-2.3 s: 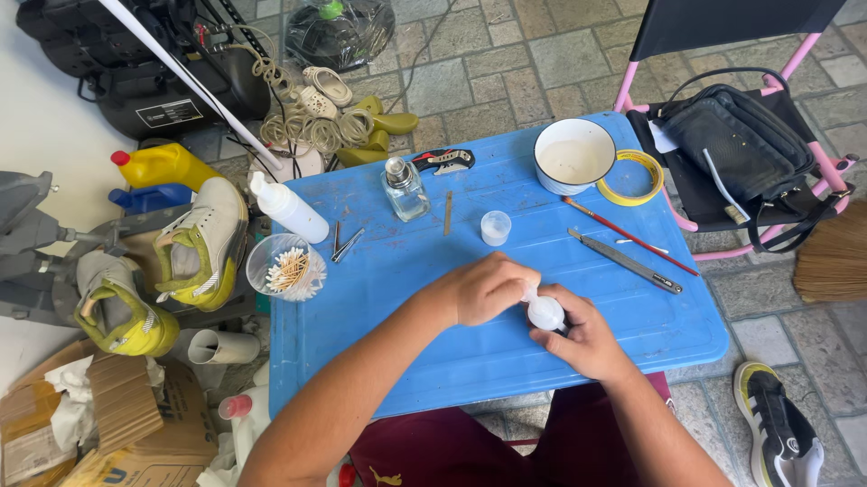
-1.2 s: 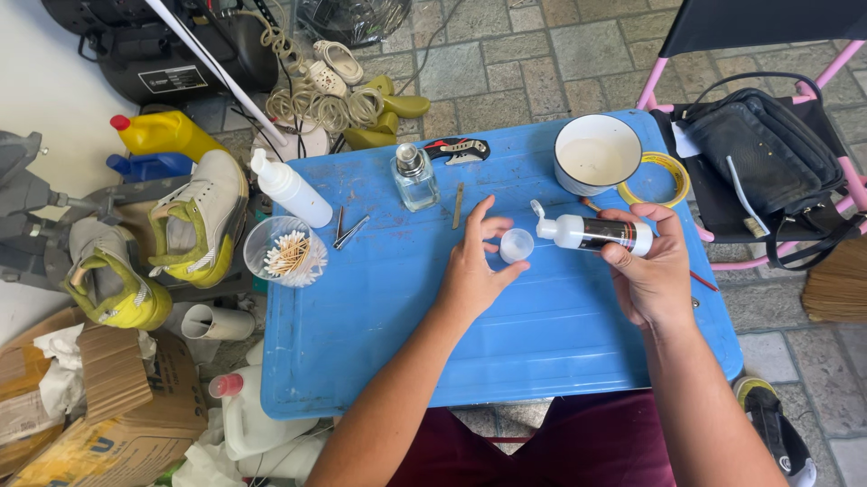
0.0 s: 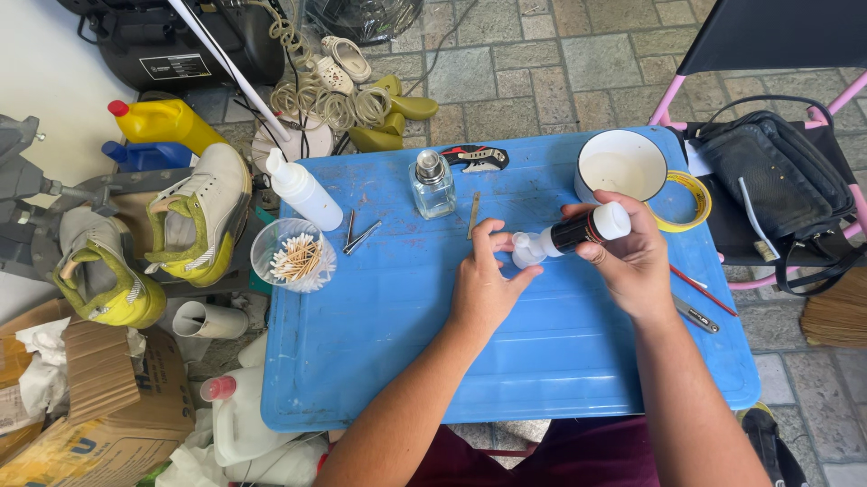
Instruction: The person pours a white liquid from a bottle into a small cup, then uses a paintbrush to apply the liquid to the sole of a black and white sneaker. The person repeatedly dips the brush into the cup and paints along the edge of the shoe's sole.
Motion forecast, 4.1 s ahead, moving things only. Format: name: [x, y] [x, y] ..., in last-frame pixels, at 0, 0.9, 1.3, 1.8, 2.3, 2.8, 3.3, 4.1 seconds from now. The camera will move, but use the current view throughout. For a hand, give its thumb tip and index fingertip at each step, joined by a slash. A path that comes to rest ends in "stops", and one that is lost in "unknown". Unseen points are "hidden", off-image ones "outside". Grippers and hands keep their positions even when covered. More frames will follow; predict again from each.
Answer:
right hand: [577, 247]/[597, 195] [576, 246]/[598, 215] [574, 246]/[597, 217] [575, 248]/[598, 216] [577, 245]/[600, 223] [576, 247]/[601, 214] stops

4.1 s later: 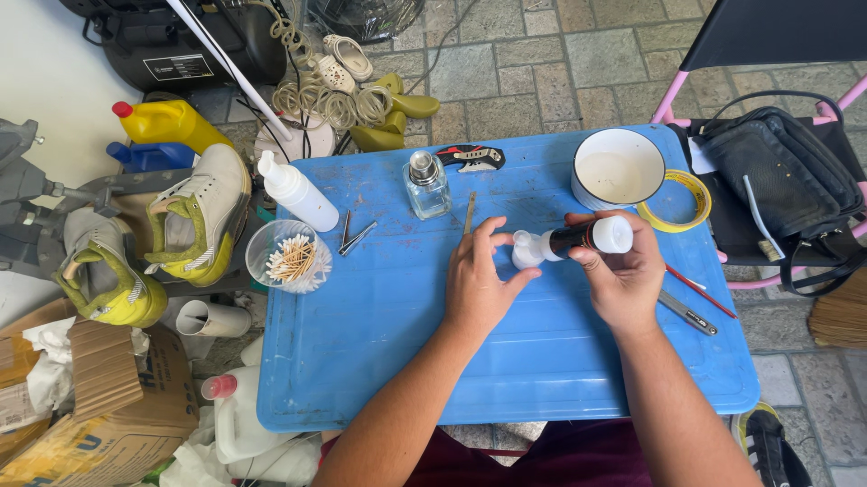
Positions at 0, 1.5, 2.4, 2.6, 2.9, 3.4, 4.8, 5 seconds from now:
white flip-cap bottle with black label: [583, 238] [582, 236] [586, 239] [584, 240] [587, 238] [593, 251] outside outside
left hand: [539, 275]/[502, 219] [538, 270]/[500, 218] [538, 275]/[500, 211] [538, 276]/[502, 211] [540, 275]/[501, 211] [539, 285]/[501, 207] outside outside
right hand: [573, 250]/[599, 218] [568, 253]/[602, 215] [576, 246]/[606, 221] [574, 247]/[605, 223] [577, 247]/[606, 218] [609, 254]/[631, 238] [381, 398]/[360, 341] [436, 380]/[423, 342]

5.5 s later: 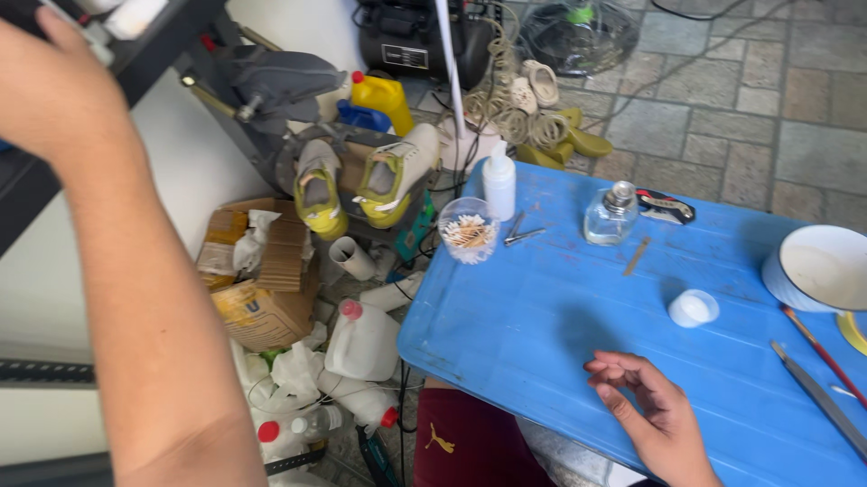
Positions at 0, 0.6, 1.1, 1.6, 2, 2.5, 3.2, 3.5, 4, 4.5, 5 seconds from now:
black sneaker with white stripes and yellow tape: outside outside outside outside outside outside outside [792, 406] [746, 375] [690, 381] [653, 389]
left hand: [52, 31]/[23, 40] [441, 248]/[431, 255] [715, 441]/[691, 437] [610, 417]/[602, 419] [614, 400]/[607, 403] [661, 405]/[654, 409] outside/[701, 422] outside/[606, 389] [558, 482]/[569, 369] [558, 469]/[559, 362] [520, 436]/[546, 349]
right hand: [602, 393]/[598, 359] outside [784, 448]/[798, 449] outside outside outside outside [742, 465]/[754, 460] [714, 400]/[794, 317] [712, 352]/[745, 308] [709, 354]/[725, 306]

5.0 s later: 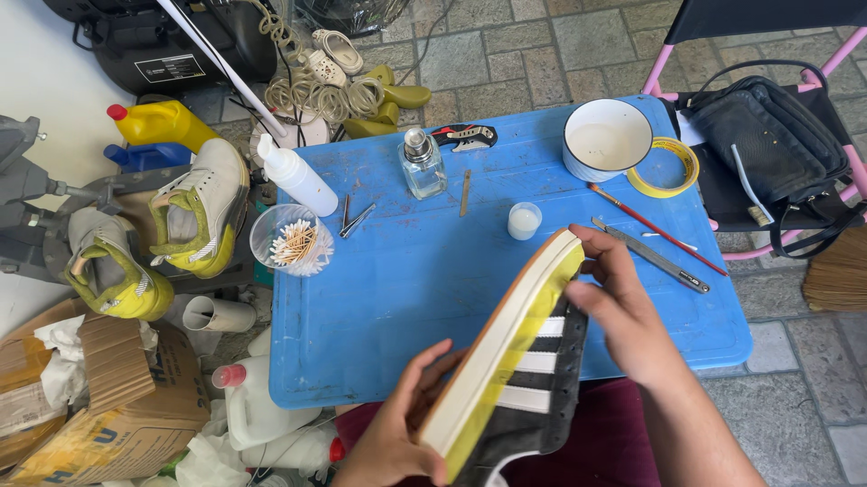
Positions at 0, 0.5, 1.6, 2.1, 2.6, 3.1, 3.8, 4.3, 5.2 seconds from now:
black sneaker with white stripes and yellow tape: [515, 372] [465, 360] [443, 333] [439, 330] [439, 330] [439, 330] [452, 331] [406, 316] [415, 310]
red-handled paintbrush: [657, 230] [657, 230] [646, 225] [663, 219] [590, 302] [616, 309] [641, 234] [559, 228] [572, 251]
left hand: [432, 463]/[445, 344] [316, 316]/[399, 323] [420, 407]/[400, 367] [468, 372]/[466, 353] [576, 297]/[583, 281] [585, 317]/[582, 280] [442, 385]/[446, 347] [396, 352]/[396, 329] [390, 334]/[383, 308]
right hand: [574, 290]/[573, 238] [564, 359]/[565, 283] [692, 264]/[697, 252] [702, 278]/[700, 268] [643, 335]/[639, 330] [622, 308]/[614, 294] [626, 217]/[637, 213] [556, 215]/[565, 208] [607, 245]/[603, 241]

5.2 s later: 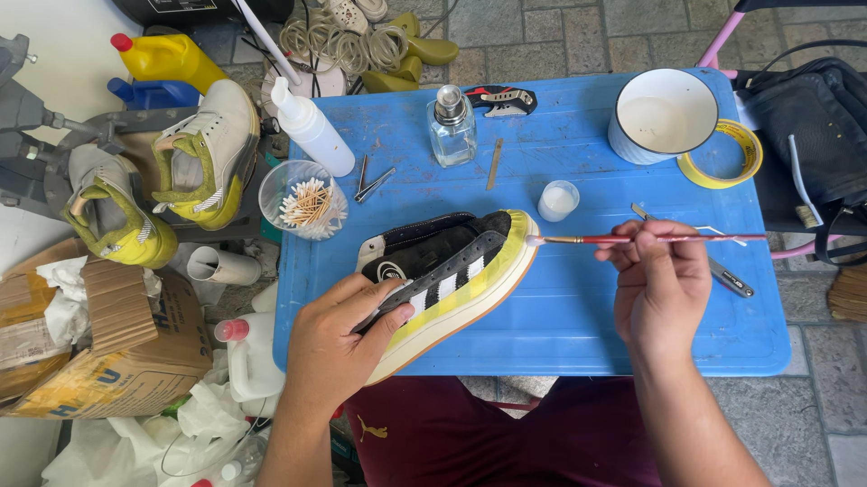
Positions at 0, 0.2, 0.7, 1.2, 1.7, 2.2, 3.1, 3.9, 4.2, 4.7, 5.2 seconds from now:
red-handled paintbrush: [645, 239] [637, 249] [637, 258] [637, 256] [692, 231] [664, 193] [636, 284] [646, 264] [643, 265] [635, 267] [614, 266]
right hand: [653, 233]/[649, 229] [639, 248]/[642, 239] [637, 259]/[646, 249] [639, 255]/[644, 248] [666, 224]/[684, 218] [627, 190]/[643, 189] [625, 280]/[640, 277] [646, 262]/[655, 254] [647, 262]/[653, 256] [629, 266]/[637, 256] [625, 265]/[626, 259]

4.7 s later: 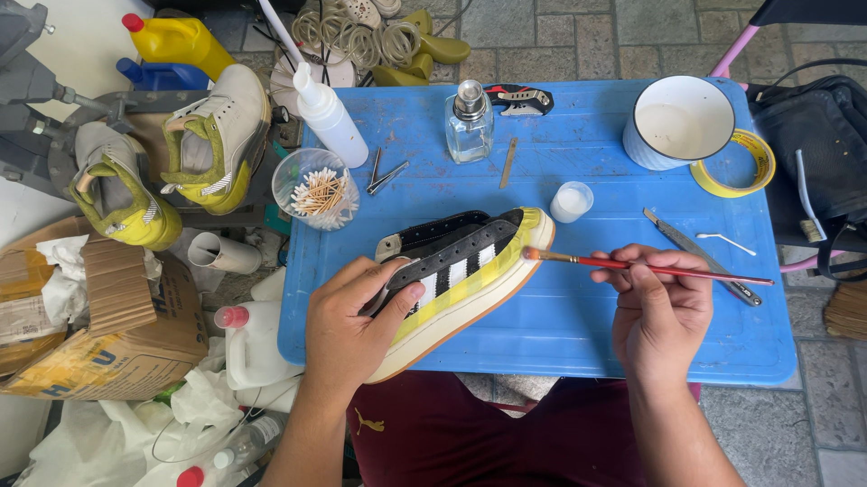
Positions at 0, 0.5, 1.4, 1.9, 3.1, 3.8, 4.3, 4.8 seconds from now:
black sneaker with white stripes and yellow tape: [450, 284] [451, 283] [448, 284] [442, 281] [433, 296] stops
red-handled paintbrush: [648, 268] [625, 267] [630, 274] [691, 218] [612, 273] [614, 278] [613, 274] [620, 289]
right hand: [642, 267]/[651, 258] [636, 267]/[638, 260] [642, 274]/[643, 265] [654, 209]/[675, 212] [614, 273]/[618, 264] [619, 278]/[621, 268] [618, 276]/[621, 268] [614, 294]/[621, 287]

